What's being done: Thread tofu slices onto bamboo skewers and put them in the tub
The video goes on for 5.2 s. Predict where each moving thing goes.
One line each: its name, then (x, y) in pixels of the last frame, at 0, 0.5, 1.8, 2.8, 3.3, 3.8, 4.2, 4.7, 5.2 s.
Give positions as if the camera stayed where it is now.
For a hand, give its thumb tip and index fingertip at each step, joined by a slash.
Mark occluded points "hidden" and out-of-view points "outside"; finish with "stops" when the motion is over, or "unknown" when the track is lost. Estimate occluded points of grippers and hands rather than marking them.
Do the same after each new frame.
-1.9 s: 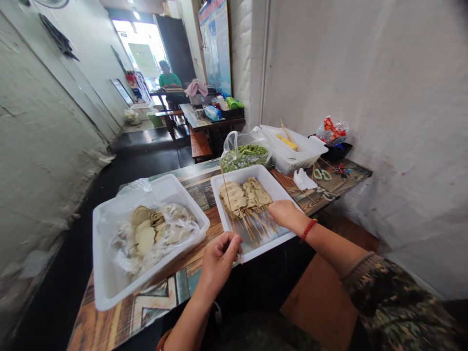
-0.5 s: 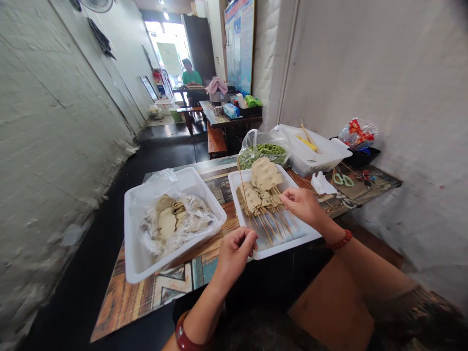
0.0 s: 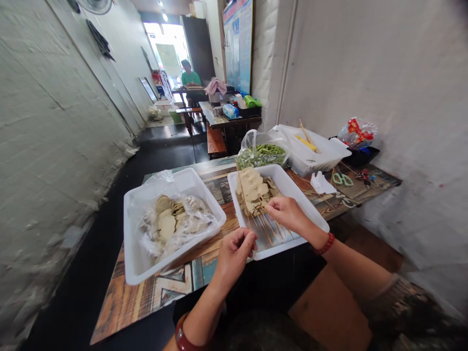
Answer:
skewer of tofu slices: hidden hidden hidden (272, 192) (271, 191) (268, 191) (275, 175) (276, 175) (273, 188)
right hand: (268, 207)/(269, 218) (263, 218)/(266, 225) (268, 213)/(274, 220) (284, 212)/(285, 206) (288, 207)/(291, 210) (287, 207)/(287, 213) (291, 200)/(292, 206) (293, 200)/(294, 206) (289, 206)/(291, 212)

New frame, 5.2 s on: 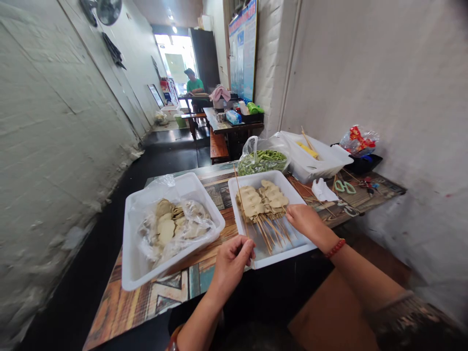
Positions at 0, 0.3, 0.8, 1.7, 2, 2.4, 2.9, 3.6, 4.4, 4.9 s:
bamboo skewer: (243, 213) (243, 212) (242, 211) (241, 213) (236, 217) (231, 228) (199, 227) (196, 257) (187, 250) (189, 264)
skewer of tofu slices: (251, 201) (251, 201) (250, 201) (258, 176) (250, 197) (248, 203) stops
left hand: (253, 240)/(255, 253) (253, 240)/(254, 253) (253, 240)/(253, 253) (252, 240)/(252, 254) (249, 242)/(252, 253) (241, 250)/(245, 261) (202, 269)/(206, 286) unknown
right hand: (289, 214)/(291, 219) (273, 217)/(274, 221) (263, 218)/(266, 224) (274, 205)/(273, 213) (262, 211)/(264, 219) (262, 213)/(264, 223) (199, 253)/(200, 252) (188, 250)/(187, 236) (190, 260)/(189, 246) (189, 272)/(185, 257)

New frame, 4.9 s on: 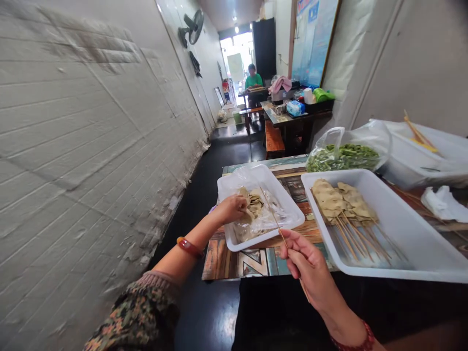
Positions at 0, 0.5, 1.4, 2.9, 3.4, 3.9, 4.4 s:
bamboo skewer: (283, 240) (318, 270) (328, 328) (299, 270) stops
oval tofu slice: (246, 212) (254, 213) (271, 264) (255, 216) stops
left hand: (244, 214)/(243, 210) (261, 219)/(256, 215) (275, 271)/(269, 250) (256, 217)/(252, 204) stops
right hand: (284, 247)/(278, 233) (321, 277)/(301, 261) (321, 324)/(299, 296) (282, 255)/(272, 239) stops

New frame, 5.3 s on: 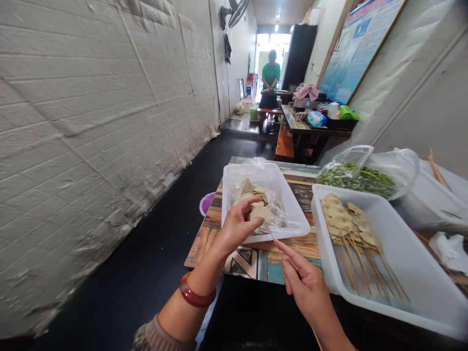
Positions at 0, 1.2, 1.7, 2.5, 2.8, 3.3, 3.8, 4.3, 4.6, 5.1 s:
bamboo skewer: (296, 283) (317, 291) (334, 326) (334, 336) (332, 338) (331, 341) (327, 345) stops
oval tofu slice: (261, 214) (272, 216) (294, 229) (293, 241) (289, 243) (290, 246) (288, 247) (289, 249) (289, 252) (291, 253)
left hand: (265, 219)/(262, 201) (272, 225)/(273, 198) (293, 242)/(296, 208) (299, 250)/(285, 214) (295, 249)/(281, 215) (296, 253)/(279, 215) (297, 252)/(280, 223) (296, 254)/(278, 225) (297, 258)/(280, 226) (293, 254)/(276, 224)
right hand: (282, 258)/(275, 240) (296, 262)/(282, 243) (304, 261)/(290, 235) (303, 269)/(295, 252) (301, 271)/(293, 255) (300, 271)/(292, 258) (296, 273)/(289, 272) (297, 275)/(290, 278) stops

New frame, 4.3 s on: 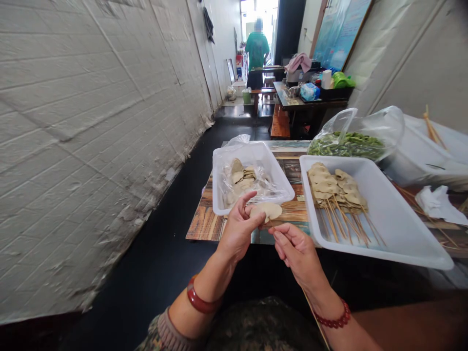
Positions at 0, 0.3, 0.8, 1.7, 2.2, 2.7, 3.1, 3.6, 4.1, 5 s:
right hand: (274, 231)/(270, 235) (274, 231)/(269, 236) (274, 231)/(270, 237) (274, 230)/(265, 227) (273, 230)/(265, 228) (273, 229)/(269, 234) (271, 228)/(270, 236) (272, 230)/(269, 236) (273, 230)/(265, 230) (273, 228)/(268, 231)

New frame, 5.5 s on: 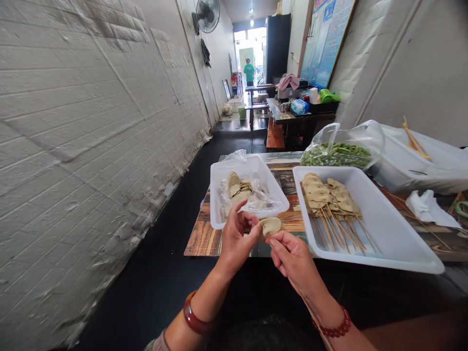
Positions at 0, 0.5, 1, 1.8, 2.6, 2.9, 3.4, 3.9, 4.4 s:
bamboo skewer: (295, 286) (292, 284) (289, 283) (286, 273) (279, 254) (280, 254) (278, 255) (268, 252) (262, 251)
oval tofu slice: (270, 226) (267, 228) (262, 227) (267, 230) (263, 222) (263, 223) (263, 224) (254, 222) (248, 220)
oval tofu slice: hidden hidden hidden hidden hidden (235, 188) (240, 192) (238, 199) (238, 197)
left hand: (263, 225)/(250, 202) (264, 227)/(266, 228) (262, 225)/(263, 230) (268, 227)/(269, 228) (236, 191)/(235, 192) (233, 192)/(235, 191) (241, 187)/(235, 189) (240, 199)/(238, 189) (235, 194)/(237, 191)
right hand: (269, 237)/(268, 244) (267, 240)/(264, 248) (271, 251)/(269, 260) (270, 243)/(266, 238) (267, 231)/(259, 232) (266, 231)/(260, 232) (265, 234)/(259, 234) (255, 232)/(252, 232) (249, 229)/(246, 228)

